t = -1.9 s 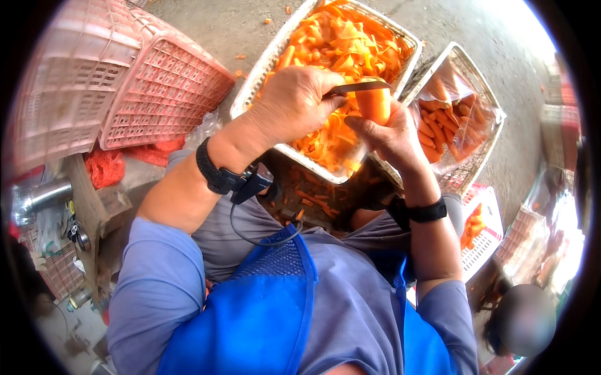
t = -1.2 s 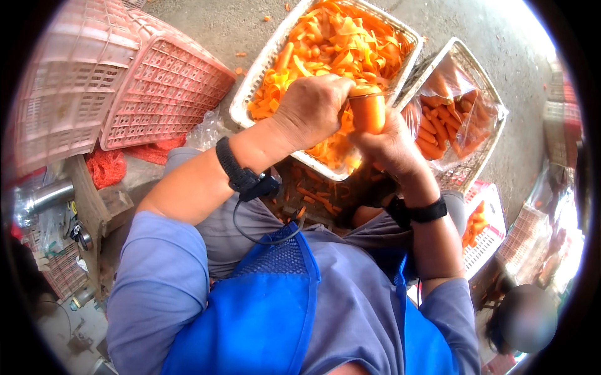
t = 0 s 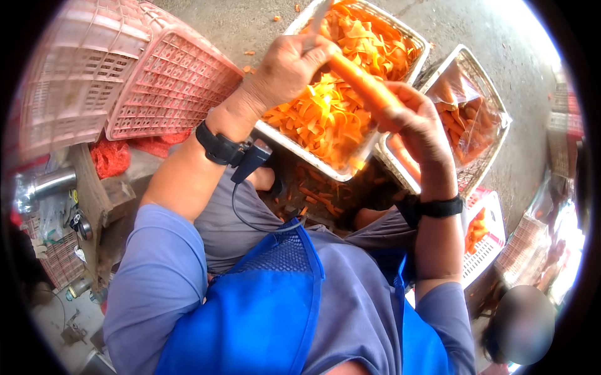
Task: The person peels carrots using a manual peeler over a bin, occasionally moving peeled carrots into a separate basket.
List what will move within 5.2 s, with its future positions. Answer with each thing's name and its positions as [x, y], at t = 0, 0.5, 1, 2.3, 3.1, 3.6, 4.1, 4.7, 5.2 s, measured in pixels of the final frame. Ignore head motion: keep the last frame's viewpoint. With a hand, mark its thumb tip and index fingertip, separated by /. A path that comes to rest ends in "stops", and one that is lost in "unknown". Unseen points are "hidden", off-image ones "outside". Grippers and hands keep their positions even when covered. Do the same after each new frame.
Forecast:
metal peeler knife: [313, 33] [335, 77] [329, 37] [351, 76] [302, 29] [320, 36] [352, 78] [355, 82] [359, 95]
slim carrot: [362, 83] [366, 98] [367, 108] [369, 120] [362, 111] [364, 114] [365, 123] [367, 124] [366, 114]
left hand: [334, 52]/[336, 56] [339, 87]/[336, 87] [364, 44]/[365, 49] [374, 95]/[374, 91] [324, 34]/[325, 38] [341, 48]/[341, 49] [372, 100]/[371, 97] [372, 102]/[371, 99] [378, 123]/[379, 119]
right hand: [386, 107]/[374, 87] [358, 119]/[362, 115] [383, 95]/[360, 101] [380, 94]/[356, 95] [375, 97]/[347, 101] [374, 102]/[347, 106] [375, 100]/[351, 97] [377, 99]/[353, 100] [374, 97]/[351, 95]

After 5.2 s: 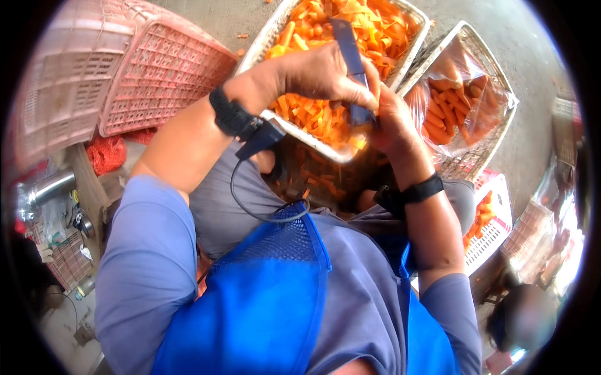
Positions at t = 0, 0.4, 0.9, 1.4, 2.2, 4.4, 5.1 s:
metal peeler knife: [353, 70] [302, 10] [297, 9] [296, 4] [297, 8] outside outside
slim carrot: [364, 91] [362, 82] [359, 91] [362, 87] [364, 79] [373, 84] [397, 87]
left hand: [375, 100]/[377, 96] [320, 6]/[319, 11] [315, 9]/[315, 13] [316, 1]/[320, 7] [314, 4]/[315, 10] [307, 0]/[312, 7] [331, 7]/[334, 3]
right hand: [371, 74]/[346, 72] [374, 73]/[346, 74] [375, 76]/[349, 82] [380, 75]/[353, 84] [382, 70]/[352, 72] [387, 71]/[348, 77] [378, 90]/[372, 90]

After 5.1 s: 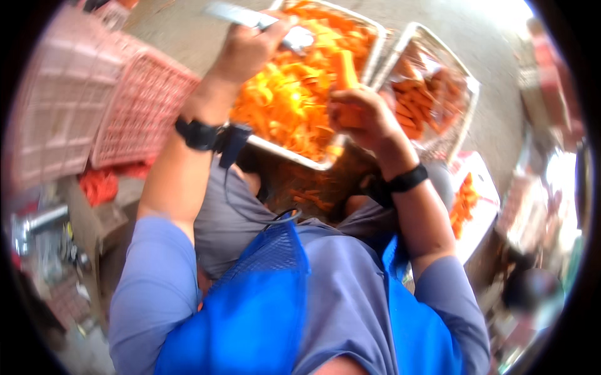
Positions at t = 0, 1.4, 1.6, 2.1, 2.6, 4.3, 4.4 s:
metal peeler knife: [260, 23] [283, 60] [283, 59] [272, 73] [272, 78] [320, 99] [321, 98]
slim carrot: [348, 86] [431, 245] hidden hidden hidden hidden hidden
left hand: [284, 33]/[286, 30] [310, 65]/[310, 69] [313, 65]/[313, 70] [304, 77]/[299, 78] [300, 84]/[298, 81] [313, 109]/[304, 99] [313, 111]/[305, 101]
right hand: [334, 93]/[330, 96] [451, 224]/[447, 222] [440, 170]/[436, 169] [404, 116]/[404, 114] [386, 109]/[392, 103] [325, 109]/[320, 91] [327, 106]/[323, 89]

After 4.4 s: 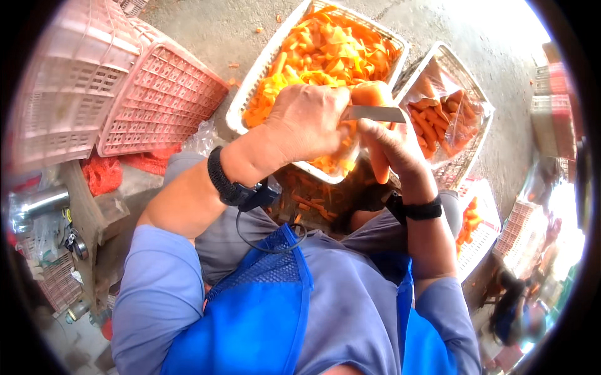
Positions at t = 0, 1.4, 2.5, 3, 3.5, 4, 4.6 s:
metal peeler knife: [353, 112] [342, 105] [299, 67] [302, 60] [305, 54] [328, 55] [314, 45]
large thick carrot: [376, 128] [366, 133] [379, 82] [355, 97] [361, 106] [359, 108] [352, 122]
left hand: [343, 125]/[336, 112] [335, 107]/[343, 100] [329, 69]/[336, 81] [317, 79]/[320, 81] [317, 73]/[313, 75] [357, 65]/[356, 80] [329, 41]/[325, 52]
right hand: [361, 125]/[356, 103] [349, 140]/[350, 118] [436, 92]/[394, 73] [353, 129]/[357, 119] [366, 114]/[354, 107] [373, 99]/[344, 102] [370, 107]/[342, 113]

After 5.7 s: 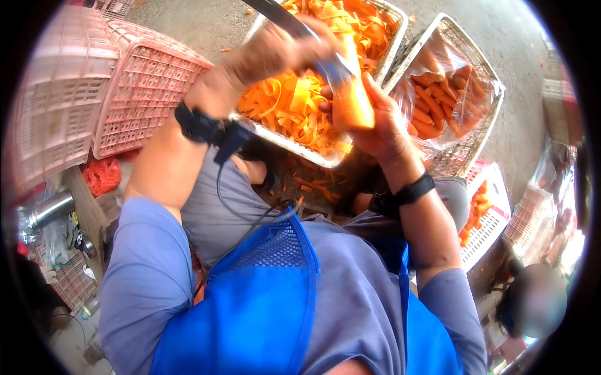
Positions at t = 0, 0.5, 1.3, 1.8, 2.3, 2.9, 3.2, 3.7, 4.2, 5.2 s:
metal peeler knife: [300, 34] [296, 22] [293, 21] [304, 35] [328, 73] [290, 19] [336, 76] [275, 15] [325, 54] [301, 26]
large thick carrot: [351, 89] [340, 99] [337, 102] [336, 101] [357, 106] [350, 79] [348, 81] [346, 85] [351, 98] [346, 104]
left hand: [334, 52]/[335, 55] [317, 22]/[316, 33] [309, 21]/[310, 30] [320, 37]/[323, 43] [359, 93]/[359, 90] [310, 13]/[314, 21] [364, 101]/[365, 96] [291, 4]/[294, 16] [354, 74]/[354, 73] [319, 21]/[319, 29]
right hand: [370, 74]/[336, 76] [358, 83]/[327, 92] [355, 88]/[327, 95] [339, 117]/[329, 85] [370, 77]/[336, 76] [371, 77]/[342, 76] [367, 79]/[334, 78] [368, 83]/[337, 84] [370, 81]/[337, 83] [365, 88]/[332, 90]

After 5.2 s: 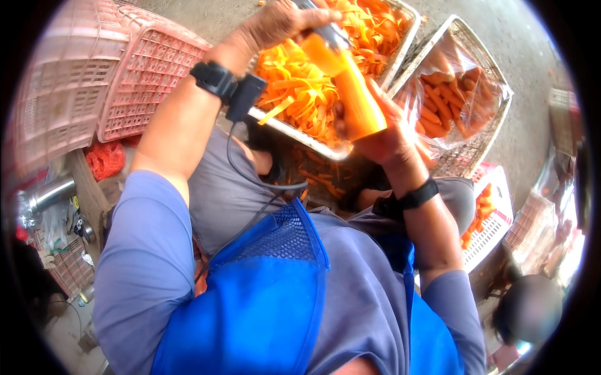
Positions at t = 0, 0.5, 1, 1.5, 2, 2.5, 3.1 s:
metal peeler knife: [316, 17] [339, 47] [286, 8] [342, 67] [310, 18] [303, 14] [344, 71]
large thick carrot: [357, 96] [366, 92] [357, 88] [363, 107] [361, 84] [355, 96] [370, 102]
left hand: [334, 13]/[333, 21] [365, 69]/[366, 67] outside/[308, 8] [370, 91]/[372, 88] [339, 32]/[344, 33] [319, 10]/[320, 17] [375, 99]/[375, 93]
right hand: [376, 81]/[344, 81] [386, 73]/[349, 69] [377, 80]/[342, 83] [376, 78]/[342, 79] [380, 75]/[349, 74] [376, 82]/[336, 89] [383, 74]/[343, 78]

